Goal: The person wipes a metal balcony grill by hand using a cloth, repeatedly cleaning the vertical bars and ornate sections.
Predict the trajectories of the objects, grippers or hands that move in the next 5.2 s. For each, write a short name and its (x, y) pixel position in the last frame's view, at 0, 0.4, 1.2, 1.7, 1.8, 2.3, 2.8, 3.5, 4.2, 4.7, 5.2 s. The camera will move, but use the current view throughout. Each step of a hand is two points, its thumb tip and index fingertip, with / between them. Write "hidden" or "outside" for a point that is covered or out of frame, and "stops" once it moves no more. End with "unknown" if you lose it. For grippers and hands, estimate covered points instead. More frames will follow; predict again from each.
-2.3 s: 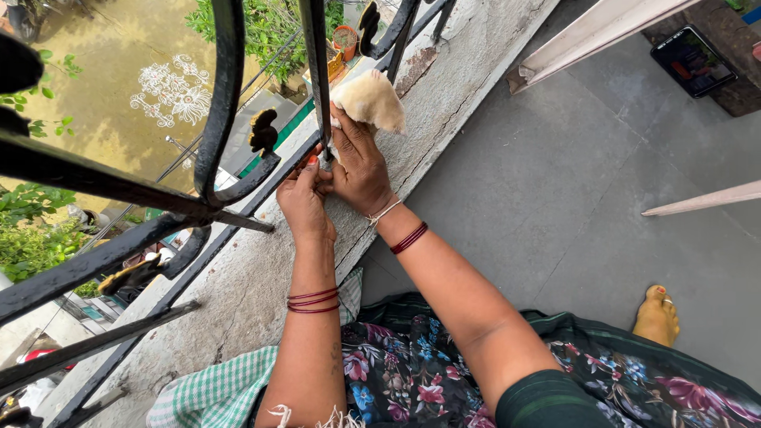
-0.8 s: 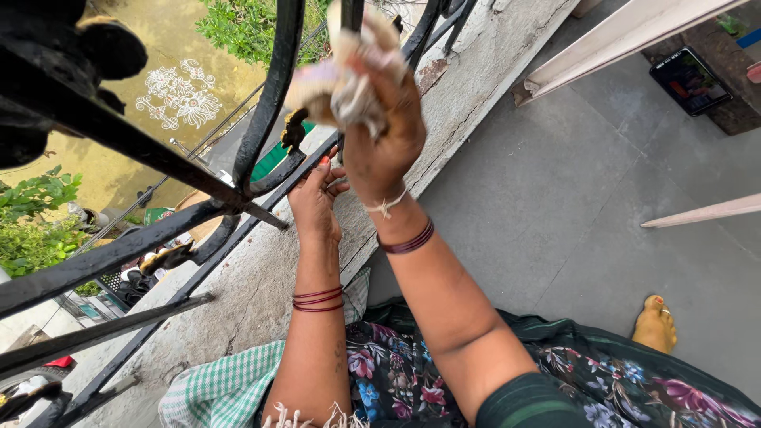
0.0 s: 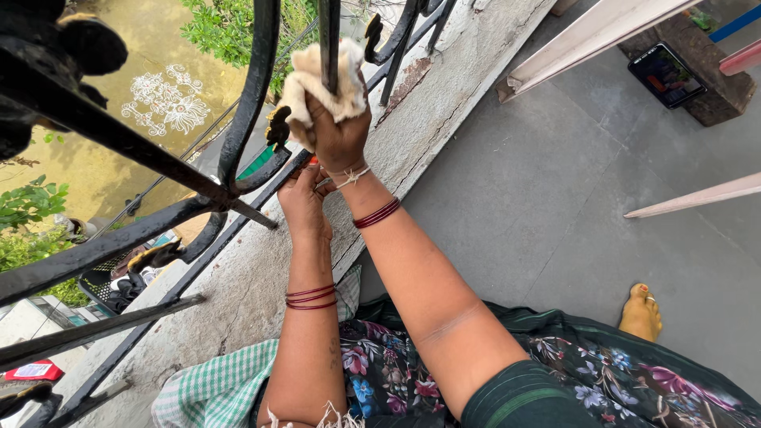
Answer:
cream cleaning cloth: (323, 86) (318, 114) (326, 71) (334, 26) (319, 66) outside (291, 53) (309, 117) (256, 19) (285, 25) (309, 29)
left hand: (312, 161)/(317, 152) (310, 163)/(313, 155) (348, 163)/(347, 164) (380, 179)/(358, 154) (371, 182)/(352, 153) (364, 187)/(349, 165) (364, 194)/(350, 171) (360, 196)/(343, 180) (345, 170)/(342, 157) (342, 157)/(340, 146) (326, 151)/(314, 133)
right hand: (309, 94)/(320, 61) (307, 118)/(327, 89) unknown

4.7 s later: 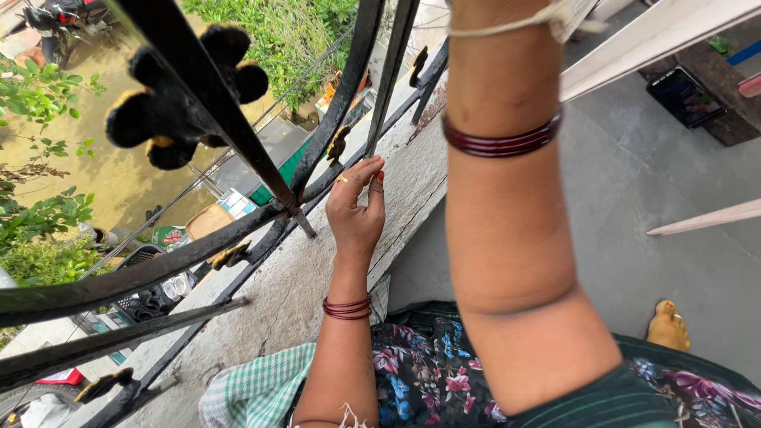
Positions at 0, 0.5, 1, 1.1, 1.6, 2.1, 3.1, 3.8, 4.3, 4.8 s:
cream cleaning cloth: (354, 63) (369, 66) (370, 150) (370, 151) (373, 222) (260, 112) (311, 240) (268, 199) (242, 214) (225, 187)
left hand: (380, 175)/(379, 165) (363, 169)/(353, 153) (365, 181)/(357, 167) (374, 184)/(356, 166) (377, 254)/(352, 258) (308, 133)/(150, 96) (324, 260)/(297, 242) (349, 243)/(348, 236) (345, 224)/(335, 205) (398, 237)/(393, 220)

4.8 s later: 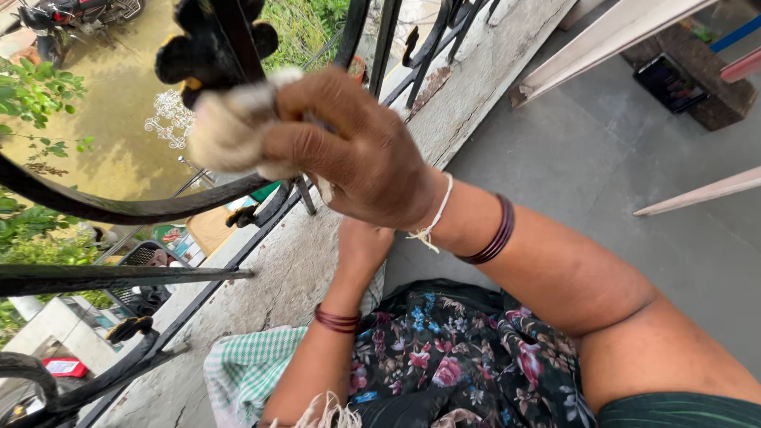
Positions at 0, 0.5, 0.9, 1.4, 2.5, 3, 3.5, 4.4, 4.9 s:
cream cleaning cloth: (238, 128) (238, 94) (238, 62) (199, 46) hidden hidden (351, 63) hidden hidden
left hand: (393, 212)/(387, 196) (402, 214)/(396, 196) (396, 213)/(382, 183) (388, 214)/(387, 205) (361, 184)/(358, 175) (351, 179)/(348, 170) (328, 182)/(302, 193) (334, 196)/(319, 205) (325, 184)/(304, 169)

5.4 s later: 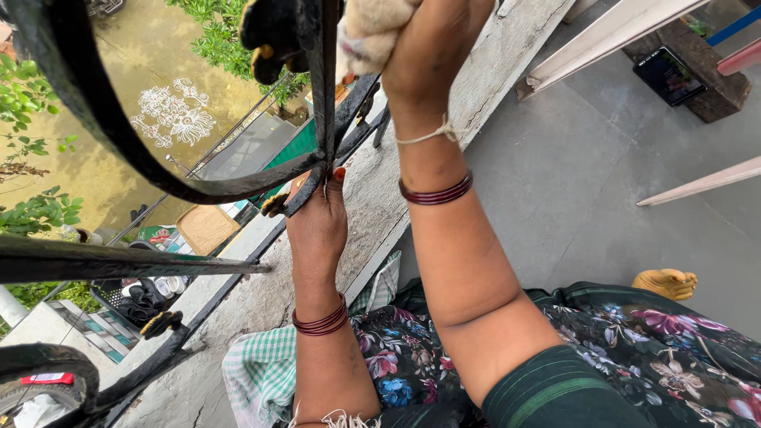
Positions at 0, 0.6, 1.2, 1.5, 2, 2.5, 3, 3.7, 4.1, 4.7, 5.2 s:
cream cleaning cloth: (371, 33) (352, 128) (269, 231) (147, 148) (159, 191) (304, 198) (429, 121) (341, 156) (353, 173) (368, 159) (376, 134)
left hand: (340, 170)/(329, 167) (342, 182)/(331, 169) (322, 185)/(322, 175) (331, 174)/(319, 163) (350, 162)/(336, 160) (344, 171)/(331, 161) (352, 177)/(335, 168) (353, 177)/(337, 166) (332, 168)/(315, 134) (289, 182)/(292, 145) (256, 190)/(285, 146)
right hand: outside (354, 150)/(364, 116) (257, 236)/(268, 207) (213, 287)/(205, 181) (197, 220)/(181, 124) (311, 208)/(308, 169) (476, 117)/(506, 99) (330, 172)/(336, 139) (344, 185)/(352, 165) (358, 158)/(370, 148) (363, 130)/(375, 115)

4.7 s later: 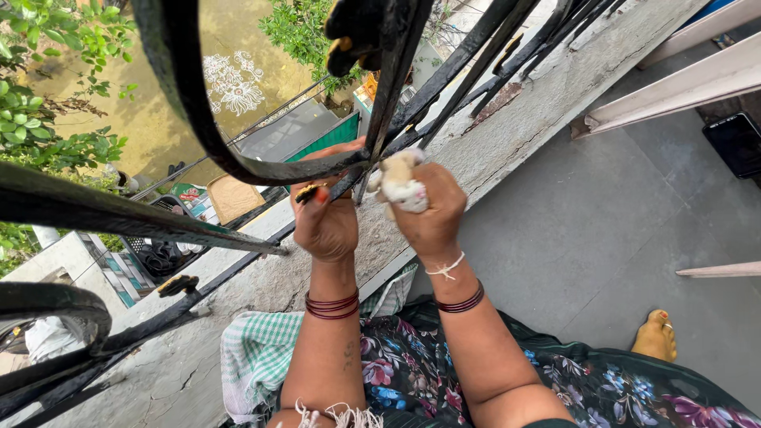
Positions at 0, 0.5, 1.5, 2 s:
cream cleaning cloth: (401, 181) (414, 158) (300, 236) (371, 216)
left hand: (317, 192)/(328, 154) (283, 198)/(321, 155) (235, 194)/(294, 149) (260, 186)/(302, 146)
right hand: (391, 178)/(405, 170) (402, 150)/(417, 138) (295, 238)/(309, 215) (361, 220)/(379, 205)

